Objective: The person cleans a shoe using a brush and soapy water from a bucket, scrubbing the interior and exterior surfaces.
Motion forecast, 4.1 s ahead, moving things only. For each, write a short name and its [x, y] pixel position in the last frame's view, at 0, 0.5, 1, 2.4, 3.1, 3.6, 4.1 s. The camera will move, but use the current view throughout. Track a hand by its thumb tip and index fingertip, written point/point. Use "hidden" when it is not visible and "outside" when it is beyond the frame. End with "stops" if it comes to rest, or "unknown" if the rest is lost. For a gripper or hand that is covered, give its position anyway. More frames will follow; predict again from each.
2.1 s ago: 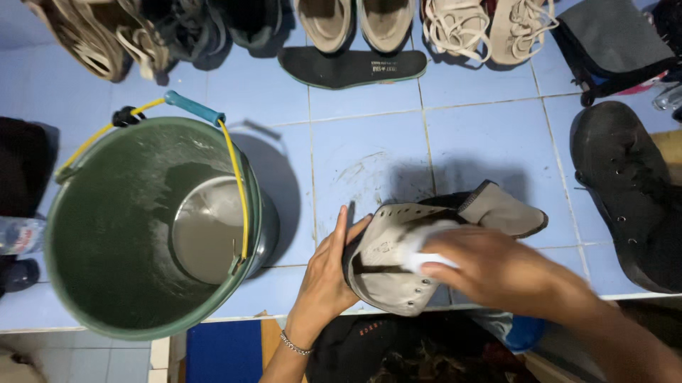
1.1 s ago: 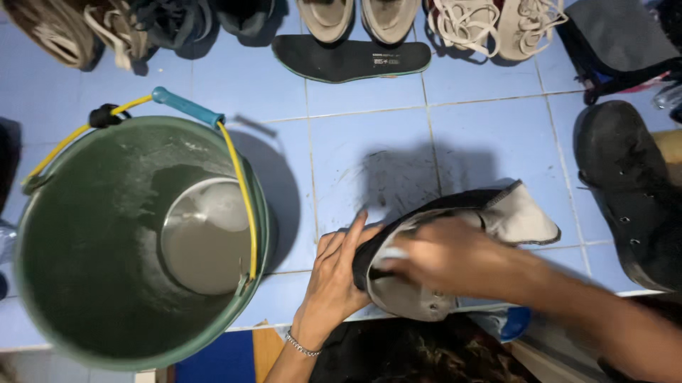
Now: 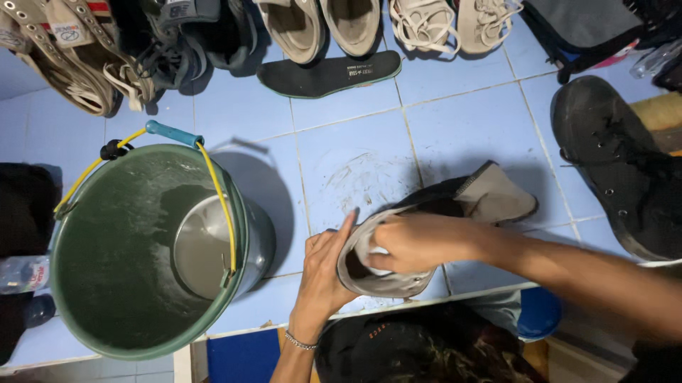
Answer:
black high-top shoe with pale lining: [421, 229] [392, 228] [440, 217] [410, 199] [407, 203] [409, 198] [399, 210]
white scrub brush: [378, 255] [509, 201] [603, 151] [379, 214] [370, 221] [373, 220] [381, 217]
left hand: [373, 271]/[353, 220] [376, 293]/[345, 255] [400, 304]/[351, 233] [385, 262]/[360, 201] [380, 266]/[354, 202] [380, 271]/[355, 207] [352, 256]/[333, 247]
right hand: [370, 265]/[398, 265] [498, 242]/[498, 220] [577, 196]/[593, 174] [385, 239]/[393, 246] [379, 233]/[401, 243] [372, 233]/[398, 238] [394, 224]/[413, 226]

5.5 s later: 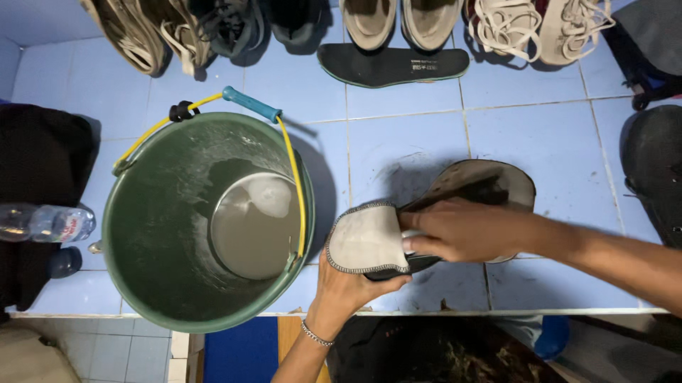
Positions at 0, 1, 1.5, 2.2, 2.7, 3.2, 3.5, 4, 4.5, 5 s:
black high-top shoe with pale lining: [428, 221] [461, 227] [443, 221] [414, 228] [444, 233] [446, 227] [469, 211] [480, 200] [479, 198] [484, 188]
white scrub brush: [411, 240] [543, 218] [542, 237] [404, 182] [487, 191] [495, 183] [528, 97] [535, 274] [457, 267] [472, 256]
left hand: [408, 285]/[371, 232] [440, 275]/[418, 175] [348, 244]/[356, 197] [368, 272]/[353, 245] [375, 292]/[339, 186] [386, 217]/[403, 232] [419, 201]/[412, 216] [466, 192]/[441, 203] [469, 183]/[445, 196] [470, 177]/[456, 186]
right hand: [406, 249]/[396, 243] [593, 240]/[562, 232] [572, 271]/[558, 273] [407, 237]/[427, 228] [517, 242]/[502, 213] [530, 225]/[521, 184] [561, 141]/[547, 124] [577, 291]/[601, 284] [455, 289]/[460, 269] [483, 268]/[493, 265]

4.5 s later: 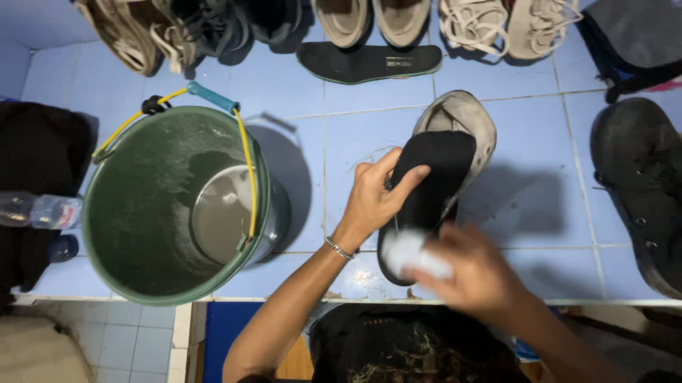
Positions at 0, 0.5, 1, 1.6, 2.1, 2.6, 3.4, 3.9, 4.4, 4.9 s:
black high-top shoe with pale lining: [434, 189] [440, 180] [443, 177] [448, 174] [439, 179] [424, 214] [432, 214] [423, 223] stops
white scrub brush: [413, 256] [433, 247] [487, 211] [495, 205] [532, 153] [487, 182] [499, 191] [503, 190] [504, 189] [502, 194]
left hand: [424, 175]/[403, 188] [427, 170]/[414, 178] [422, 179]/[413, 169] [436, 172]/[436, 149] [403, 181]/[421, 146] [423, 201]/[415, 171] [395, 259]/[378, 294] [374, 345]/[378, 364] [337, 326]/[342, 339] [404, 215]/[392, 210]
right hand: [410, 276]/[417, 258] [442, 258]/[453, 256] [501, 237]/[504, 242] [498, 231]/[499, 230] [511, 180]/[538, 169] [460, 212]/[499, 195] [470, 213]/[512, 206] [477, 213]/[518, 207] [478, 212]/[517, 208] [499, 215]/[527, 211]

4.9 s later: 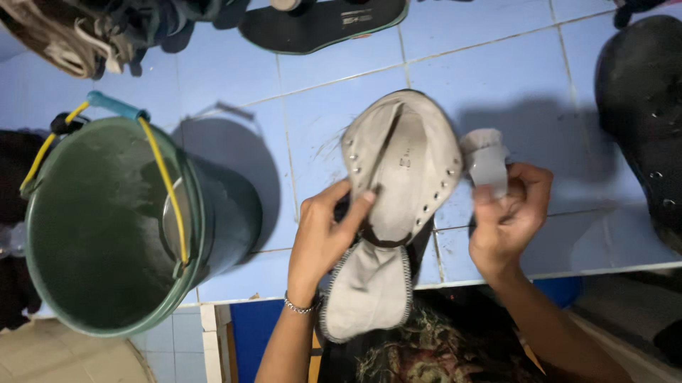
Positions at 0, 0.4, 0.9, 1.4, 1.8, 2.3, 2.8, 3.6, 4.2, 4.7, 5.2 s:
black high-top shoe with pale lining: [392, 207] [374, 210] [382, 209] [387, 209] [386, 205] [385, 208] [384, 211] [382, 206] [378, 207] stops
white scrub brush: [486, 162] [386, 190] [391, 165] [394, 179] [403, 145] [386, 185] [380, 222] [518, 120] [482, 127] [479, 128] [474, 134]
left hand: [372, 204]/[361, 197] [347, 188]/[351, 221] [351, 184]/[355, 220] [354, 185]/[358, 220] [355, 179]/[360, 213] [351, 184]/[362, 208] [348, 187]/[356, 212] [336, 202]/[333, 239] [334, 207]/[320, 234] [332, 205]/[326, 233] [330, 205]/[337, 226]
right hand: [483, 188]/[516, 179] [386, 246]/[390, 231] [377, 226]/[390, 222] [384, 205]/[411, 195] [384, 220]/[398, 209] [384, 212]/[394, 213] [382, 229]/[390, 230] [530, 158]/[543, 125] [487, 169]/[510, 132] [483, 168]/[504, 135] [473, 177]/[495, 139]

